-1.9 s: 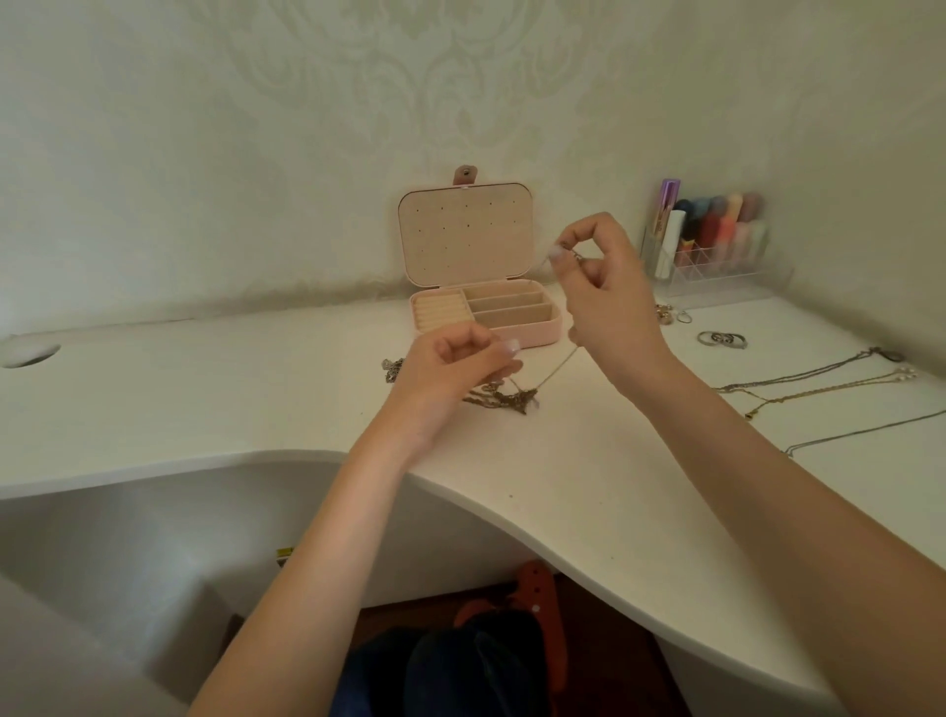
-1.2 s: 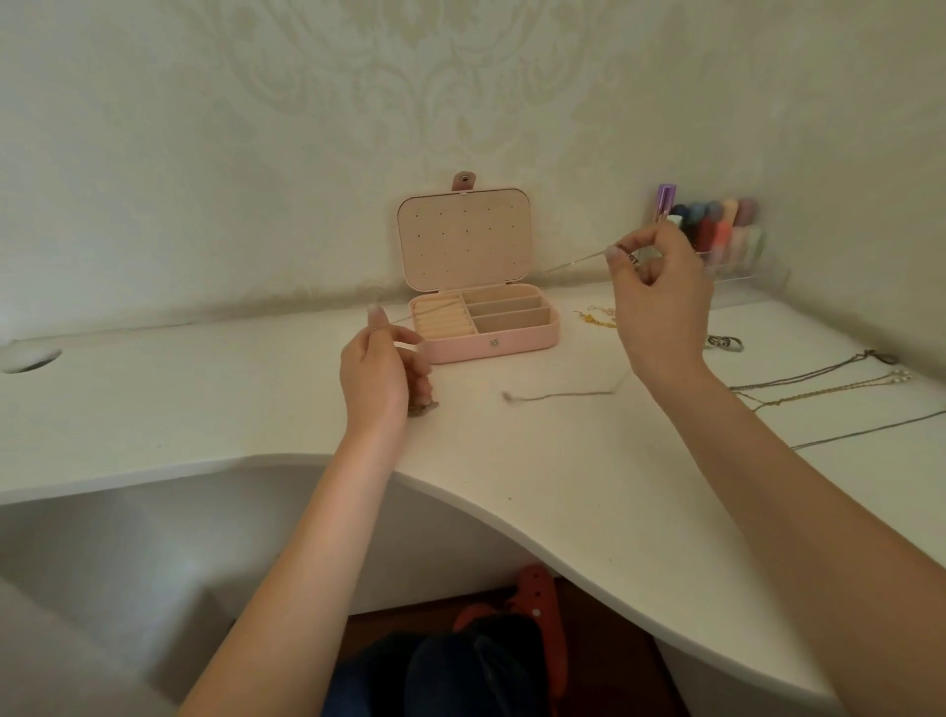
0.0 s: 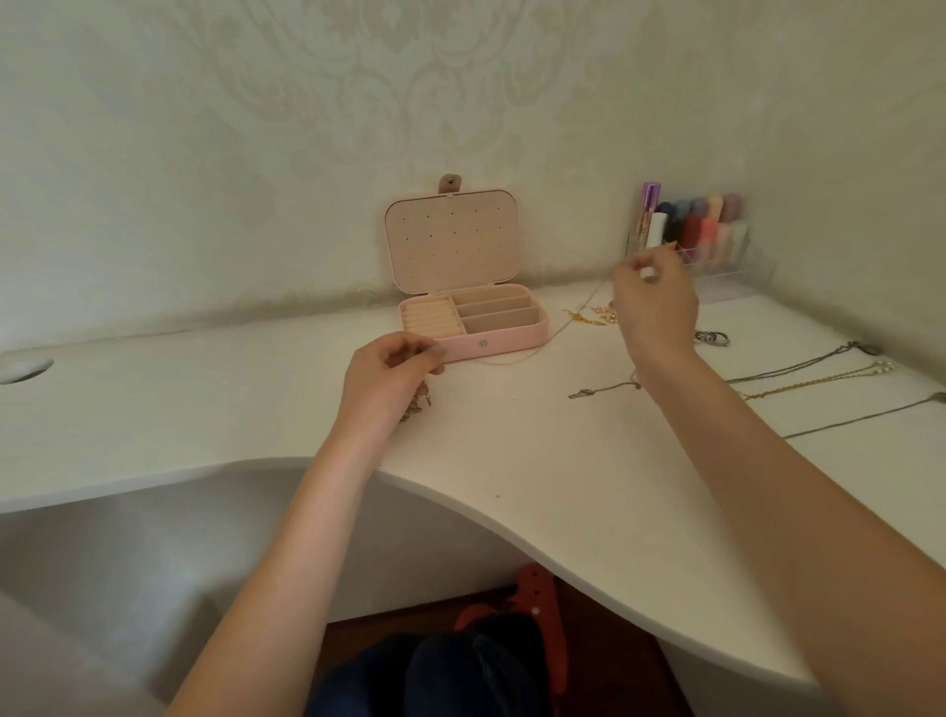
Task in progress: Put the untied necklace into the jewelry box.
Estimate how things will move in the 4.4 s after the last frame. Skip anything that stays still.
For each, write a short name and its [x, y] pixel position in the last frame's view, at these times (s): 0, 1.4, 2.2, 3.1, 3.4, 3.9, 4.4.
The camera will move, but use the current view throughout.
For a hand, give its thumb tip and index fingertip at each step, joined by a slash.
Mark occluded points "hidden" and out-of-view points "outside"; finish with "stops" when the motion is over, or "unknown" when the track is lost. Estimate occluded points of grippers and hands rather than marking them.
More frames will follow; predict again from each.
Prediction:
tangled bunch of silver chains: [418, 401] [427, 405] [427, 398] [394, 392] stops
thin silver chain necklace: [582, 308] [507, 361] [570, 370] [541, 391] [539, 385] [558, 354] [560, 358]
left hand: [438, 352]/[441, 352] [455, 341]/[451, 356] [414, 350]/[426, 356] [450, 392]/[503, 386] [452, 384]/[493, 381] [542, 336]/[540, 334] [532, 330]/[506, 336]
right hand: [621, 263]/[618, 260] [497, 294]/[502, 311] [547, 276]/[542, 290] [538, 380]/[526, 371] [539, 364]/[541, 365] [540, 312]/[533, 306] [530, 302]/[520, 294]

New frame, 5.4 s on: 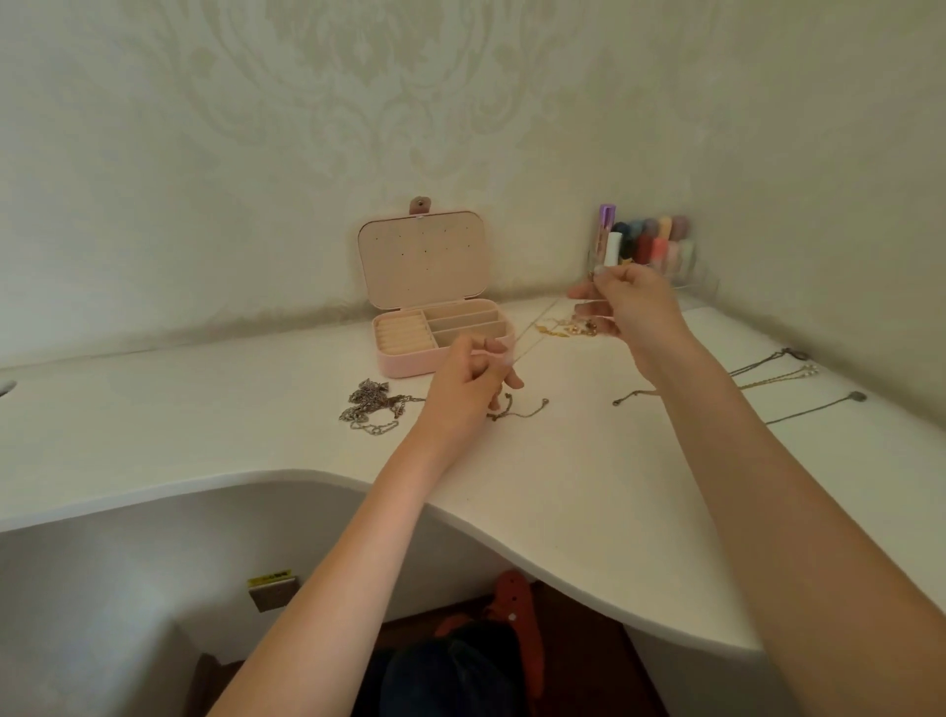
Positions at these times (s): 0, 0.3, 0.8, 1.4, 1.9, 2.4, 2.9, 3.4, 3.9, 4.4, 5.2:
tangled bunch of silver chains: [372, 405] [372, 405] [372, 405] [372, 405] [372, 405] [372, 405] [372, 402] [389, 389] [409, 399] [396, 415] [397, 421]
thin silver chain necklace: [540, 328] [584, 350] [801, 439] [808, 459] [798, 467] [763, 463] stops
left hand: [507, 359]/[503, 355] [529, 382]/[543, 390] [699, 464]/[706, 457] [675, 461]/[695, 449] [604, 466]/[668, 451] [548, 444]/[602, 421] [393, 422]/[384, 415] [408, 391]/[420, 375] [426, 359]/[425, 369] [394, 355]/[409, 363] [392, 351]/[405, 370]
right hand: [599, 266]/[582, 277] [654, 284]/[644, 294] [890, 385]/[885, 386] outside/[943, 407] [943, 408]/[931, 418] [803, 384]/[790, 386] [389, 409]/[386, 403] [427, 342]/[418, 348] [436, 331]/[437, 322] [434, 351]/[424, 337] [425, 352]/[420, 359]

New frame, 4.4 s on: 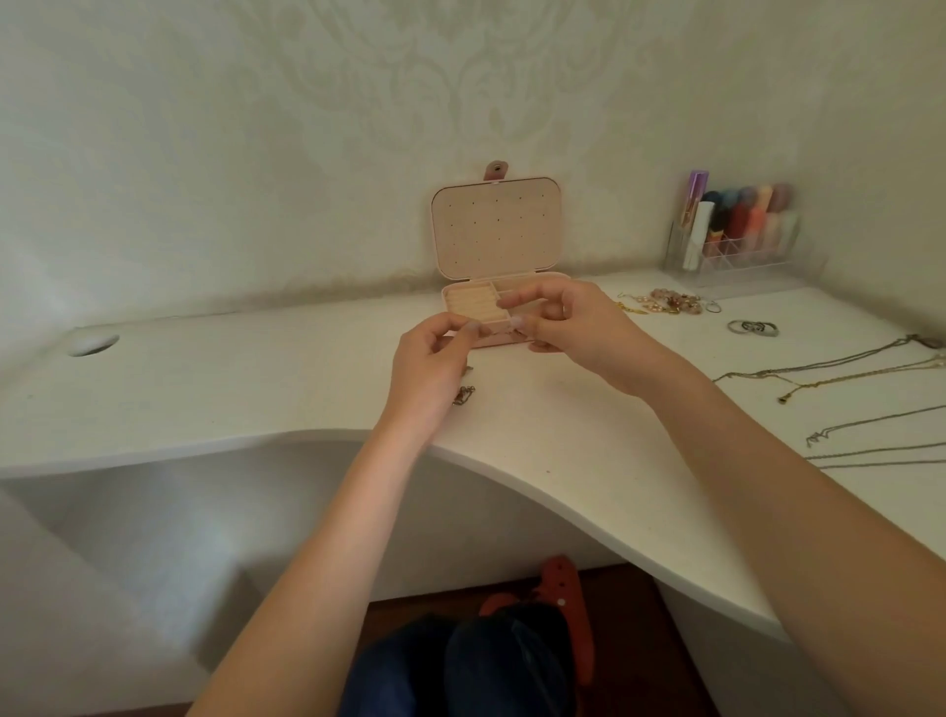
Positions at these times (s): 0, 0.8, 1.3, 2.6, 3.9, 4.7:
tangled bunch of silver chains: [466, 386] [468, 390] [469, 388] [484, 375] [491, 369] [407, 357]
thin chain necklace with small charms: hidden hidden [511, 305] [580, 331] [601, 356] [585, 317]
left hand: [469, 322]/[483, 331] [467, 318]/[480, 338] [486, 315]/[492, 343] [462, 345]/[456, 358] [414, 341]/[396, 321] [475, 356]/[482, 353]
right hand: [510, 320]/[499, 305] [502, 321]/[499, 326] [532, 275]/[533, 281] [593, 227]/[599, 244] [628, 233]/[632, 241] [614, 242]/[612, 250]

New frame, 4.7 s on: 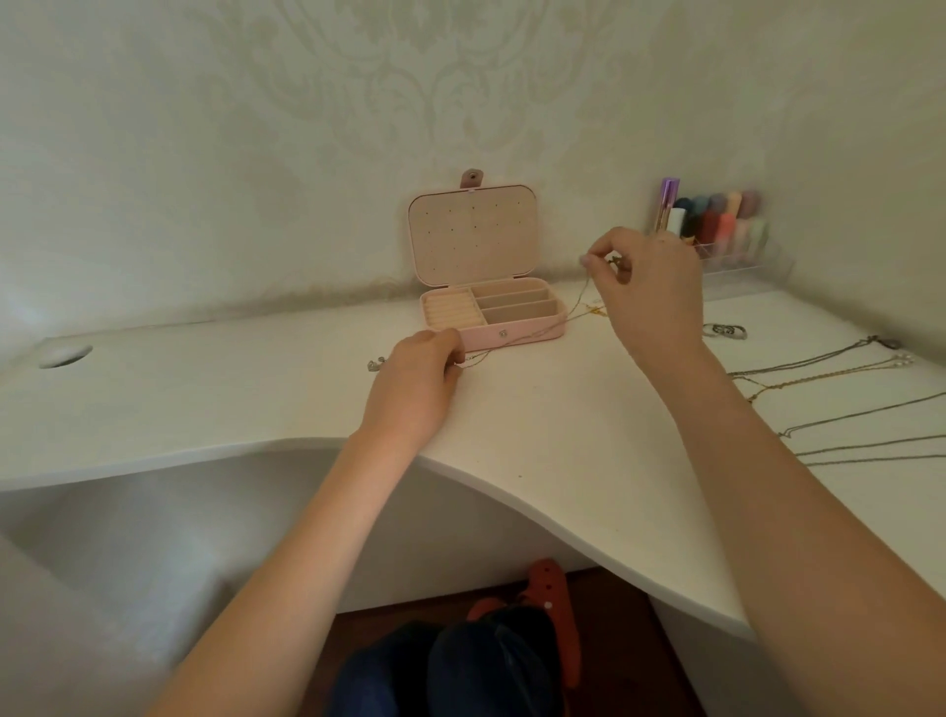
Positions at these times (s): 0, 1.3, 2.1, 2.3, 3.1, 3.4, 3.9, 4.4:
tangled bunch of silver chains: [380, 365] [347, 365] [341, 371] stops
thin chain necklace with small charms: [559, 322] [547, 298] [572, 351] [556, 335] [500, 349] [513, 332] [541, 361] [548, 354]
left hand: [452, 362]/[458, 359] [392, 367]/[406, 382] [546, 328]/[560, 326] [532, 328]/[552, 341] [497, 328]/[508, 334] [462, 333]/[459, 347] [463, 358]/[473, 355] [441, 355]/[462, 352]
right hand: [584, 249]/[583, 257] [590, 254]/[591, 261] [524, 286]/[506, 277] [554, 254]/[533, 258] [518, 336]/[504, 331] [571, 320]/[559, 320] [626, 330]/[604, 332] [648, 314]/[626, 310]

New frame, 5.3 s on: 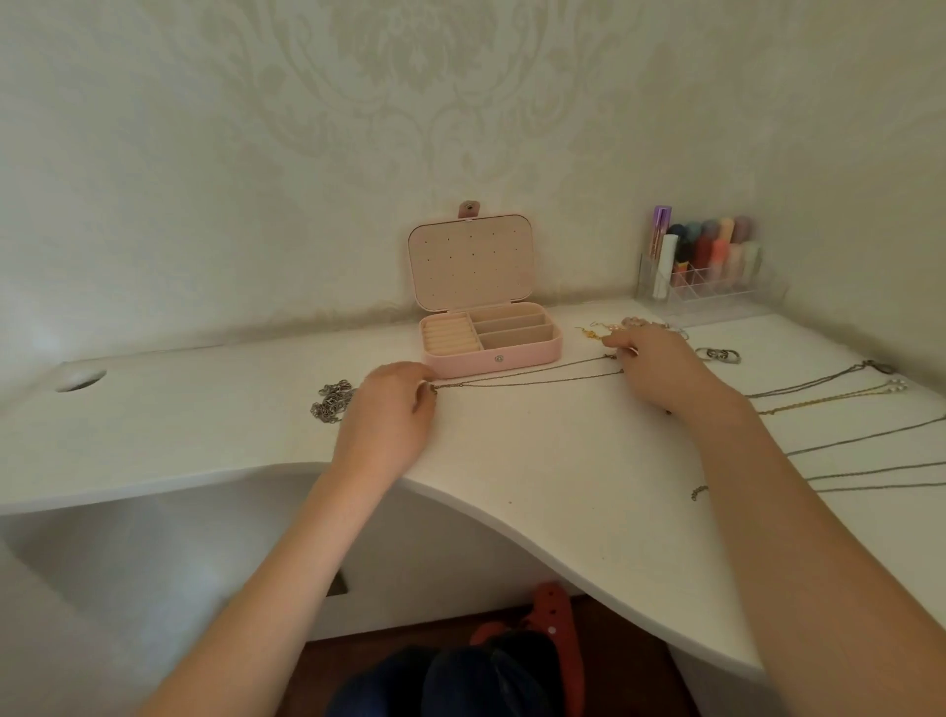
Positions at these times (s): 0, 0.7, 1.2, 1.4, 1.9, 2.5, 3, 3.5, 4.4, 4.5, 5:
tangled bunch of silver chains: [333, 399] [330, 398] [293, 391] [286, 394] [292, 399] [291, 401] [298, 403] [294, 404] stops
thin chain necklace with small charms: [532, 374] [554, 374] stops
left hand: [417, 389]/[432, 376] [315, 363]/[321, 381] [286, 358]/[293, 368] [287, 356]/[294, 366] [289, 360]/[293, 370] [317, 365]/[319, 365] [301, 359]/[317, 374] [293, 352]/[312, 381] [309, 365]/[316, 377] [305, 363]/[312, 377] [293, 358]/[302, 379]
right hand: [626, 348]/[603, 336] [406, 369]/[377, 359] [321, 361]/[311, 369] [294, 385]/[296, 375] [300, 389]/[312, 382] [323, 355]/[319, 352] [352, 363]/[338, 360] [330, 354]/[318, 350] [312, 354]/[309, 366] [318, 354]/[308, 362] [306, 372]/[310, 376]

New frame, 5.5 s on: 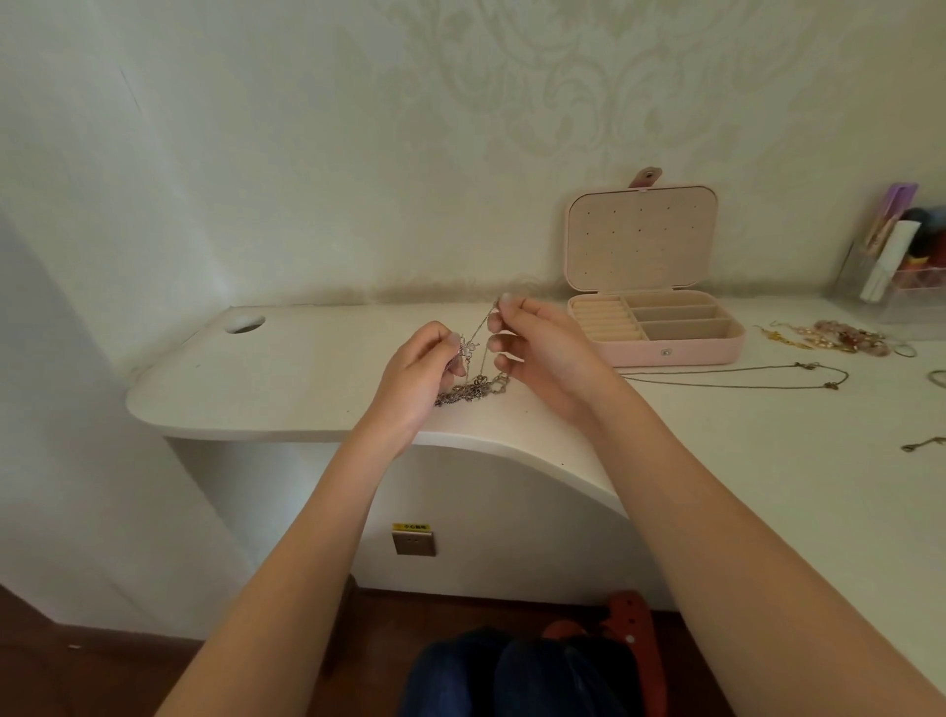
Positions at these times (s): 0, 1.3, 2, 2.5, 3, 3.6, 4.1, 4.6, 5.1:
tangled bunch of silver chains: [470, 381] [474, 382] [478, 380] [478, 380] [477, 381] [479, 385] [477, 385] [451, 388] [408, 383]
silver link chain necklace: hidden hidden hidden hidden hidden [482, 325] [496, 324] [509, 326] [604, 357]
left hand: [452, 338]/[453, 357] [464, 337]/[467, 354] [472, 355]/[472, 363] [469, 341]/[470, 347] [474, 349]/[478, 350] [482, 355]/[460, 364] [451, 344]/[440, 352] [432, 334]/[436, 338] [373, 334]/[382, 337]
right hand: [495, 299]/[494, 313] [509, 331]/[509, 339] [476, 321]/[480, 328] [480, 315]/[478, 319] [475, 322]/[465, 324] [491, 303]/[488, 311] [529, 293]/[542, 307] [568, 304]/[583, 292] [625, 295]/[628, 296]

